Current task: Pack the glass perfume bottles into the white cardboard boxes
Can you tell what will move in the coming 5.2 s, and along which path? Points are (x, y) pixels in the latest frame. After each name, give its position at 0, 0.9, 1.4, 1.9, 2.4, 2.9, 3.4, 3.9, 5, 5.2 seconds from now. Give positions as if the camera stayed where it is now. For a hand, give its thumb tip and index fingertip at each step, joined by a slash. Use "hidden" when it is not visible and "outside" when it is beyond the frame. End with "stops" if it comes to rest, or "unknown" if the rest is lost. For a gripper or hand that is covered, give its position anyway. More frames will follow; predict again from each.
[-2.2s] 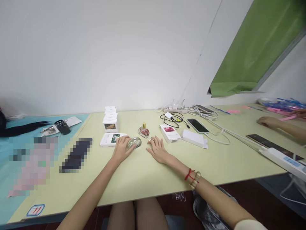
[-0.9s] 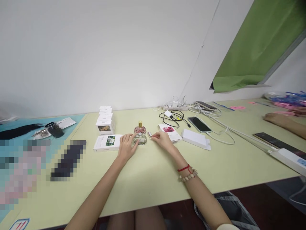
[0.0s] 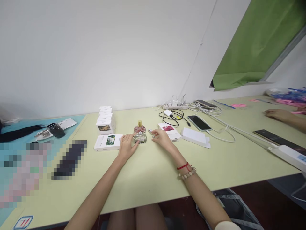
small silver spray nozzle: (150, 132) (154, 127) (154, 127) hidden hidden hidden hidden hidden hidden hidden
right hand: (153, 138)/(151, 133) (155, 130)/(153, 126) (153, 131)/(152, 127) (147, 138)/(146, 138) (146, 135)/(144, 132) (141, 143)/(143, 135) (148, 128)/(146, 125) (136, 129)/(135, 128) (140, 130)/(138, 129) (140, 130)/(138, 129)

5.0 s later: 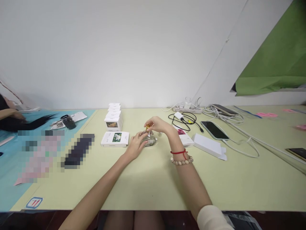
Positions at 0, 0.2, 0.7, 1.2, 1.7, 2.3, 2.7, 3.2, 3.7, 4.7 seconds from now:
greenish round glass perfume bottle: (149, 140) (150, 140) (149, 139) (147, 139) (143, 140) (143, 141) (144, 144) (145, 144) (144, 139) (144, 138)
pink round glass perfume bottle: (149, 134) (149, 134) (148, 134) (147, 134) (143, 134) (143, 135) (140, 137) (142, 136) (143, 133) (143, 132)
yellow perfume cap: (148, 127) (148, 126) (155, 119) (157, 132) stops
left hand: (146, 142)/(149, 134) (147, 142)/(149, 134) (146, 142)/(148, 134) (147, 143)/(147, 134) (146, 144)/(142, 131) (146, 145)/(142, 131) (141, 147)/(140, 133) (144, 147)/(140, 131) (147, 142)/(142, 129) (146, 145)/(138, 130)
right hand: (147, 131)/(145, 130) (148, 131)/(145, 130) (154, 123)/(151, 120) (154, 128)/(152, 127) (137, 123)/(133, 119) (138, 125)/(134, 120) (133, 126)/(129, 122) (138, 127)/(135, 126) (154, 131)/(154, 129) (152, 140)/(153, 131)

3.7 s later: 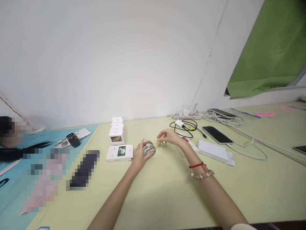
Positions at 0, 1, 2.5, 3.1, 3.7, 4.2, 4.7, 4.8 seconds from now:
greenish round glass perfume bottle: (149, 150) (149, 150) (155, 147) (156, 147) (150, 151) (150, 143) (148, 129) (147, 129)
pink round glass perfume bottle: (147, 144) (147, 144) hidden (144, 149) (145, 147) (147, 140) (146, 126) (146, 126)
right hand: (158, 141)/(158, 139) (157, 151)/(157, 141) (160, 152)/(155, 141) (160, 152)/(156, 142) (156, 157)/(152, 140) (164, 144)/(164, 132) (165, 144)/(162, 137) (164, 144)/(161, 137)

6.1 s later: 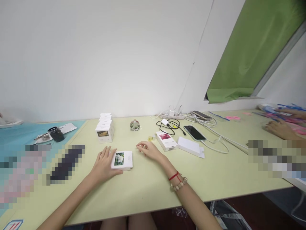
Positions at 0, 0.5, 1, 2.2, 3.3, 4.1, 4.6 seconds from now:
white perfume box with green picture: (120, 160) (129, 144) (128, 151) (127, 154) (167, 140) stops
white perfume box with orange picture: (103, 133) (103, 133) (103, 133) (103, 133) (103, 132) (123, 143) (120, 145)
left hand: (122, 171)/(119, 152) (135, 151)/(127, 140) (124, 150)/(132, 151) (123, 142)/(136, 152) (111, 140)/(95, 134) (128, 151)/(123, 138) (126, 149)/(119, 137)
right hand: (139, 147)/(137, 148) (137, 146)/(137, 133) (139, 143)/(136, 137) (191, 136)/(195, 132) (166, 152)/(165, 140) (126, 140)/(124, 138) (122, 147)/(122, 136)

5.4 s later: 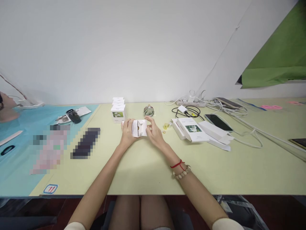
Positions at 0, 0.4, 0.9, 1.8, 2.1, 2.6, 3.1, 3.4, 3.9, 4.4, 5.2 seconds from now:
white perfume box with orange picture: (136, 128) (136, 128) (136, 129) (135, 131) (137, 130) (123, 128) (119, 130) stops
yellow perfume cap: hidden hidden hidden hidden hidden (154, 122) (143, 126) (156, 118) (167, 128) stops
left hand: (141, 134)/(136, 121) (141, 133)/(137, 121) (142, 135)/(137, 121) (141, 135)/(137, 123) (144, 137)/(138, 123) (134, 131)/(125, 119) (144, 133)/(142, 126) (144, 133)/(143, 127) (144, 134)/(143, 128) (146, 135)/(145, 131) (147, 139)/(143, 132)
right hand: (146, 129)/(143, 119) (140, 131)/(143, 130) (141, 132)/(139, 129) (141, 136)/(140, 128) (141, 132)/(140, 128) (153, 121)/(151, 121) (145, 125)/(142, 124) (155, 119)/(156, 116) (169, 129)/(169, 124) (149, 123)/(147, 121) (144, 135)/(142, 128)

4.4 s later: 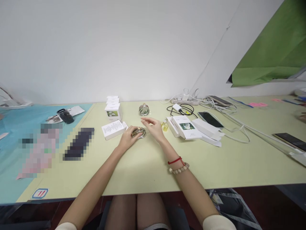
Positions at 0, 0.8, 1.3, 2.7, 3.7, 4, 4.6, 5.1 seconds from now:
amber round glass perfume bottle: (139, 133) (140, 132) (144, 122) (144, 112) stops
white perfume box with orange picture: (113, 130) (113, 130) (113, 130) (115, 129) (126, 128) (128, 125) (139, 134) (160, 114)
white cardboard box insert: hidden hidden hidden hidden (137, 124) (156, 111) (209, 127) (213, 123)
left hand: (141, 134)/(140, 130) (143, 138)/(139, 131) (135, 132)/(136, 126) (127, 129)/(120, 121) (137, 133)/(129, 120) (134, 131)/(127, 119) (144, 141)/(134, 123) (144, 139)/(139, 123)
right hand: (144, 122)/(142, 120) (139, 133)/(137, 127) (147, 127)/(146, 116) (144, 124)/(143, 120) (136, 126)/(138, 128) (170, 108)/(167, 108) (215, 118)/(222, 113) (167, 126)/(166, 114)

